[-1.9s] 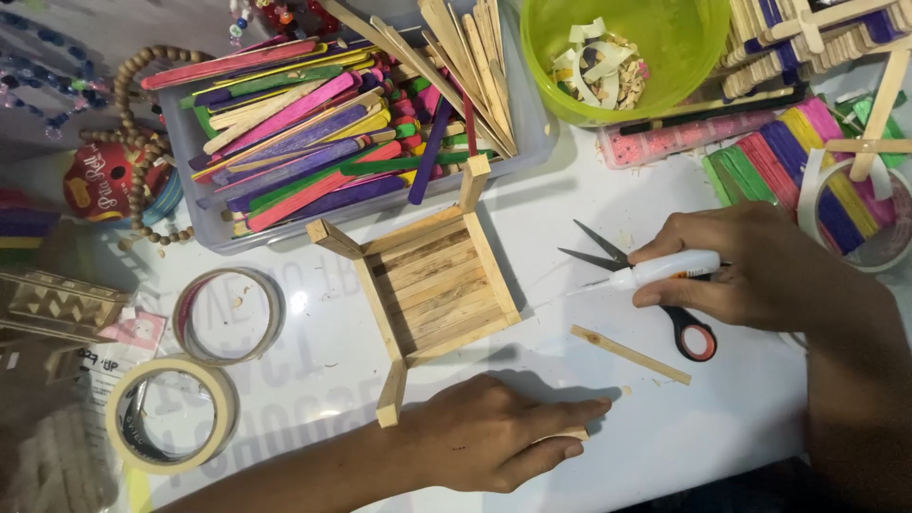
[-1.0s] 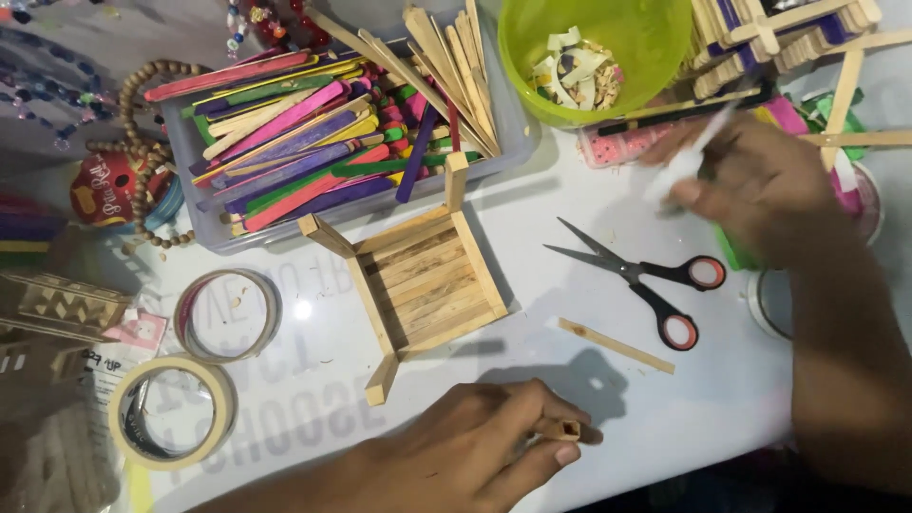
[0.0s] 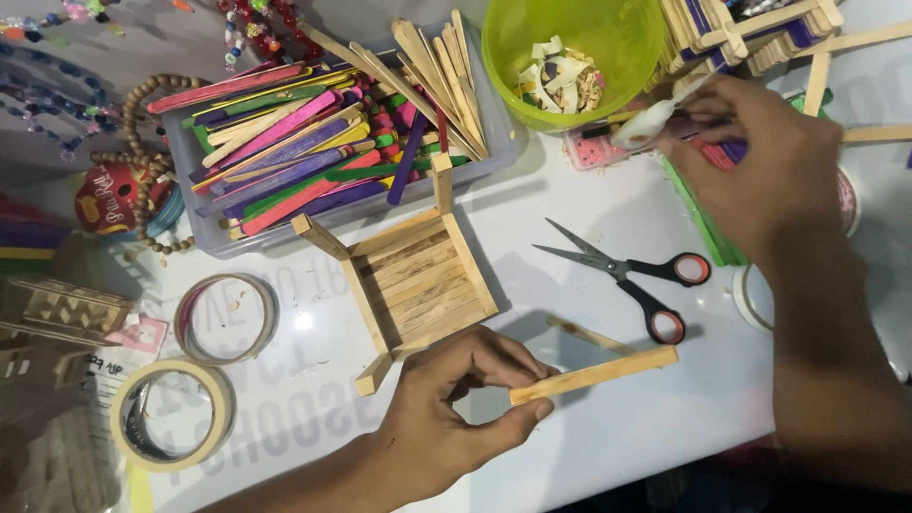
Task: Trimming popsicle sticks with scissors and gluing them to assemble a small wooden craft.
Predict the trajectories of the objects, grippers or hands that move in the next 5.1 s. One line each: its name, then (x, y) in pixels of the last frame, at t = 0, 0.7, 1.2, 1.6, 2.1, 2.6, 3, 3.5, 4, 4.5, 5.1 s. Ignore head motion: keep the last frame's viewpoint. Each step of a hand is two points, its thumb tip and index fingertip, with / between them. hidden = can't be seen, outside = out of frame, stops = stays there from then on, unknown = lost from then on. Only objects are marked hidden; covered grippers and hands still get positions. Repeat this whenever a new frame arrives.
square wooden leg post: (593, 375) (601, 361) (534, 274) (516, 282) (521, 286) (517, 295) (518, 287) (516, 289) (516, 288) (521, 288) (525, 288)
left hand: (544, 409)/(523, 386) (533, 407)/(512, 353) (386, 461)/(356, 469) (370, 346)/(381, 325) (437, 325)/(461, 296) (468, 321)/(486, 294) stops
right hand: (659, 147)/(694, 92) (566, 396)/(544, 356) (516, 303)/(501, 256) (500, 310)/(509, 290) (503, 312)/(495, 284) (504, 319)/(496, 287) (506, 309)/(499, 277) stops

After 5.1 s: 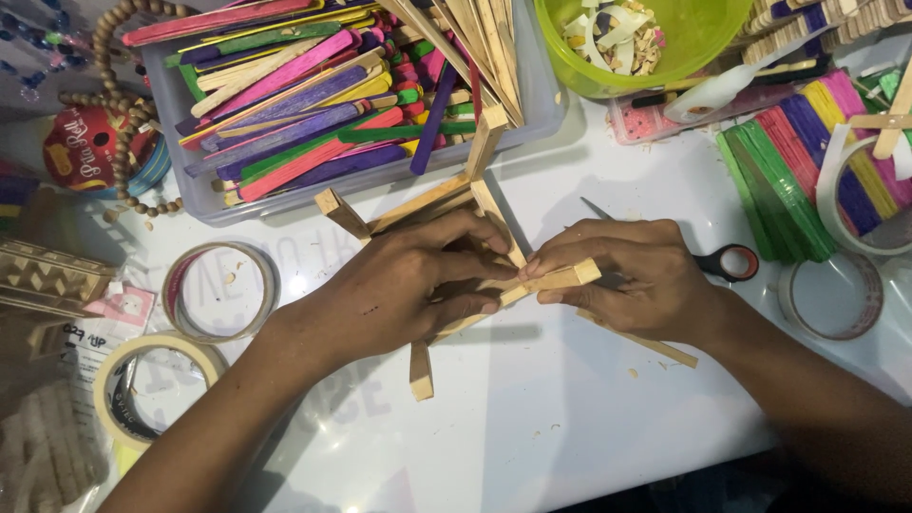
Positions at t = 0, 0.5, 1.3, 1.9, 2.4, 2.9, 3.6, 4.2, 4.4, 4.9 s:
right hand: (543, 301)/(535, 266) (541, 301)/(535, 269) (545, 300)/(540, 264) (543, 299)/(538, 263) (537, 298)/(531, 266) (530, 303)/(525, 278) (531, 302)/(520, 250) (531, 302)/(521, 247) (531, 302)/(521, 250) (533, 309)/(528, 253)

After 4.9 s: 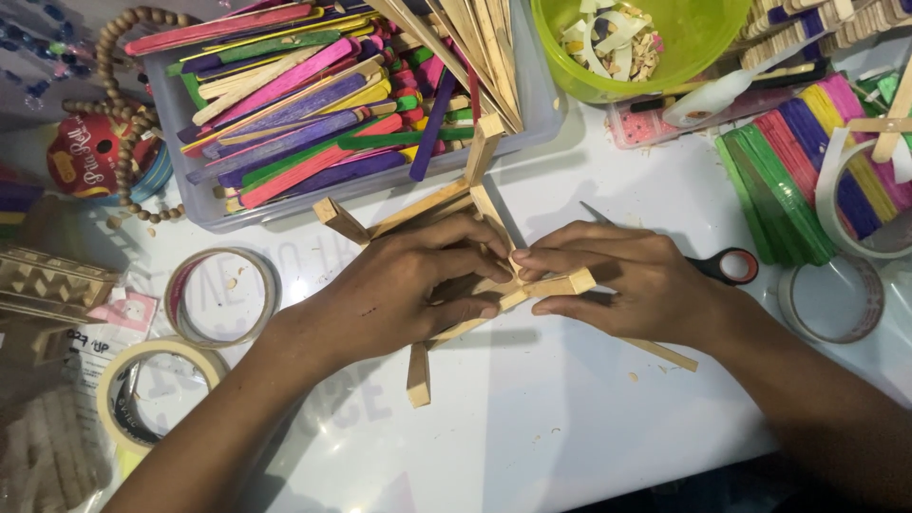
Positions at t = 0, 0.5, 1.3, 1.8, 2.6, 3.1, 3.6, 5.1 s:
square popsicle-stick frame with legs: (443, 265) (444, 264) (444, 265) (444, 260) (479, 341) (488, 362) (488, 386) (487, 393)
square wooden leg post: (559, 285) (560, 284) (560, 286) (555, 280) (482, 237) (480, 271) (475, 307) (488, 292)
left hand: (495, 310)/(510, 285) (496, 310)/(508, 286) (495, 311)/(509, 284) (494, 334)/(501, 292) (501, 377)/(529, 323) (519, 358)/(531, 325) (529, 381)/(560, 357) (536, 375)/(567, 349)
right hand: (533, 311)/(527, 256) (531, 302)/(527, 273) (538, 302)/(526, 282) (530, 300)/(525, 263) (560, 360)/(559, 273) (564, 355)/(562, 317) (553, 375)/(548, 330) (547, 377)/(552, 334)

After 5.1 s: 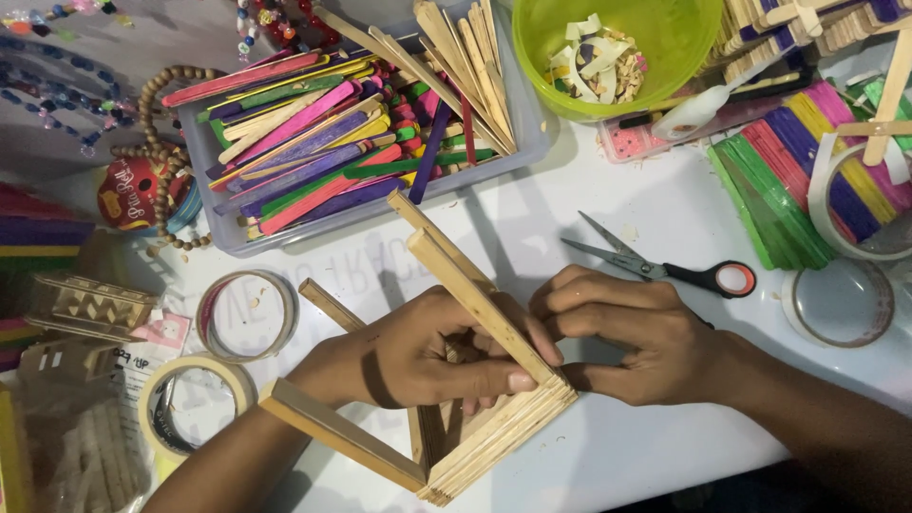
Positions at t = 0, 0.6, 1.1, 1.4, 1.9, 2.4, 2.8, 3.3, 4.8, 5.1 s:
square popsicle-stick frame with legs: (482, 402) (483, 403) (486, 400) (485, 401) (516, 349) (545, 240) (515, 202) (516, 199) (523, 222) (564, 252)
square wooden leg post: (480, 306) (478, 309) (482, 307) (489, 307) (576, 288) (730, 277) (683, 256) (703, 275) (600, 414) (693, 387)
left hand: (525, 384)/(555, 358) (524, 386)/(560, 366) (520, 374)/(557, 330) (524, 376)/(567, 325) (413, 308)/(500, 262) (449, 359)/(418, 214) (465, 290)/(461, 240) (460, 292)/(449, 268) (433, 273)/(432, 259) (470, 303)/(473, 282)
right hand: (540, 386)/(543, 345) (544, 383)/(544, 342) (545, 381)/(546, 341) (546, 384)/(541, 336) (588, 364)/(592, 329) (629, 311)/(646, 276) (595, 349)/(599, 255) (604, 298)/(614, 239) (666, 256)/(690, 221) (698, 215)/(706, 183)

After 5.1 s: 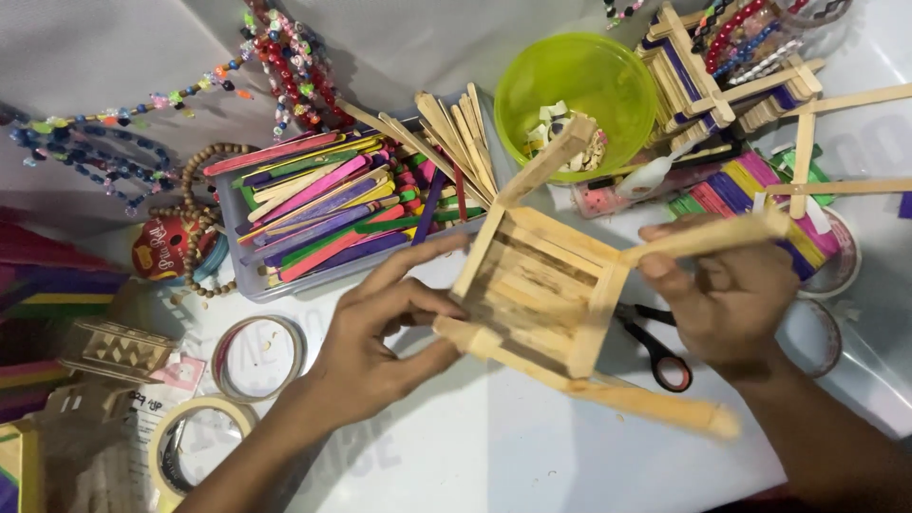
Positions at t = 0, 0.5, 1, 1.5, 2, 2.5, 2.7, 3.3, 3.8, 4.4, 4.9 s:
square popsicle-stick frame with legs: (542, 292) (562, 307) (525, 360) (524, 354) (523, 355) (522, 355) (522, 356) (522, 355) (521, 352) (424, 360) (357, 365)
square wooden leg post: (656, 406) (708, 361) (634, 405) (632, 382) (632, 382) (627, 384) (627, 385) (625, 385) (625, 384) (515, 436) (424, 395)
left hand: (462, 336)/(465, 317) (476, 389)/(491, 345) (470, 323)/(471, 312) (468, 317)/(465, 316) (464, 317)/(465, 312) (462, 320)/(460, 315) (458, 322)/(460, 314) (457, 326)/(460, 312) (454, 323)/(458, 307) (359, 335)/(372, 305) (237, 382)/(257, 343)
right hand: (652, 259)/(657, 234) (646, 228)/(639, 216) (558, 287)/(555, 279) (553, 278)/(556, 273) (553, 274)/(557, 274) (551, 276)/(556, 278) (549, 275)/(559, 280) (545, 290)/(568, 288) (548, 292)/(568, 291) (558, 302)/(546, 281) (549, 347)/(539, 330)

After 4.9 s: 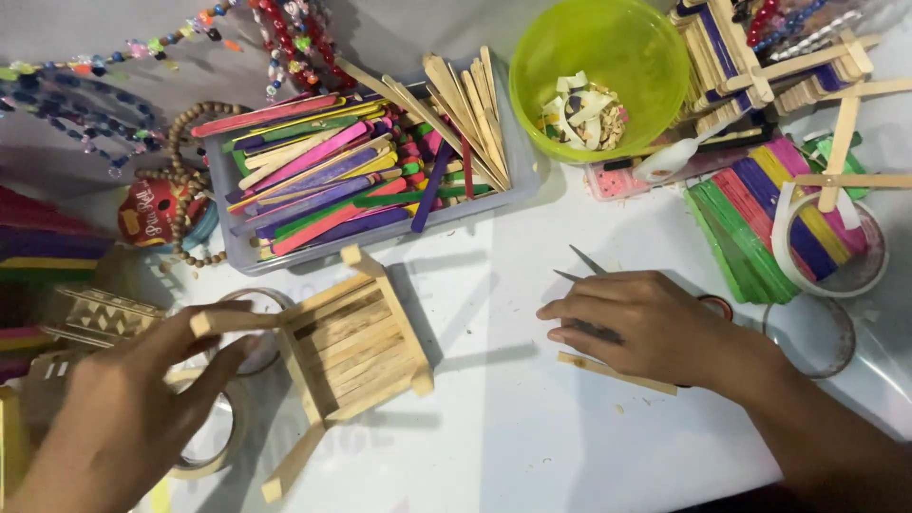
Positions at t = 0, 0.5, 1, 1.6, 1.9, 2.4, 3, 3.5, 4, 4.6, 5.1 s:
square popsicle-stick frame with legs: (353, 346) (348, 348) (348, 348) (348, 348) (348, 348) (348, 348) (444, 341) (450, 345) (334, 362) (193, 381) (174, 386)
square wooden leg post: (422, 382) (428, 368) (428, 368) (428, 368) (428, 368) (428, 368) (538, 343) (550, 361) (387, 439) (267, 425) (243, 419)
left hand: (228, 357)/(250, 318) (125, 408)/(151, 388) (257, 304)/(69, 264) outside/(22, 320) outside/(78, 347) (255, 369)/(241, 290) (354, 351)/(348, 319) (357, 351)/(341, 323) (240, 352)/(260, 327) (62, 372)/(59, 351) (134, 478)/(98, 386)
right hand: (554, 336)/(545, 318) (569, 303)/(559, 300) (556, 322)/(558, 314) (548, 331)/(548, 319) (554, 322)/(530, 309) (552, 326)/(538, 310) (568, 353)/(519, 317) (536, 362)/(516, 343) (633, 324)/(612, 274) (428, 136)/(429, 91) (408, 11)/outside

